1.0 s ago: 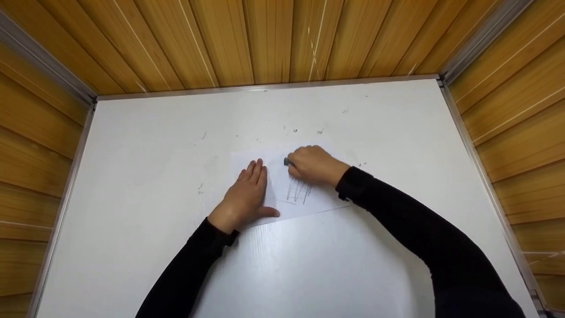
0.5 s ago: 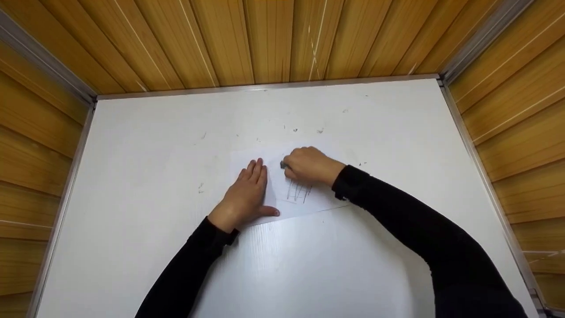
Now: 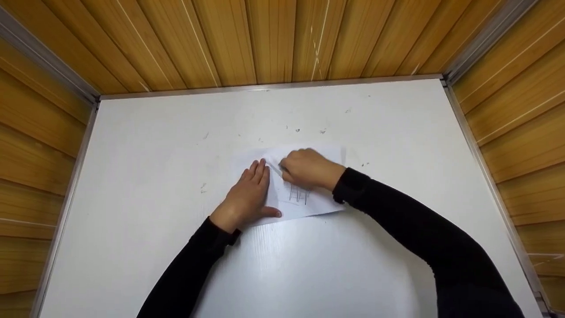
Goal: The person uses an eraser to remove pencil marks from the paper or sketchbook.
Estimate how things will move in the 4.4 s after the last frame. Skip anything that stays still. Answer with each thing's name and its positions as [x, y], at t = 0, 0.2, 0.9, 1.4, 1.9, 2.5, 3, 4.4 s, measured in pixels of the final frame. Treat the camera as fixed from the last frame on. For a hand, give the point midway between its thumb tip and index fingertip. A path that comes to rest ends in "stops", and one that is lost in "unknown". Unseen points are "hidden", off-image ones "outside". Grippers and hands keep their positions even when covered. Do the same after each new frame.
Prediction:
small blue-gray eraser: [282, 166] [286, 163] [285, 164] [282, 164] [280, 159] [279, 165] [287, 156] [284, 172]
right hand: [292, 174] [296, 171] [296, 173] [293, 173] [290, 170] [290, 173] [300, 165] [294, 178]

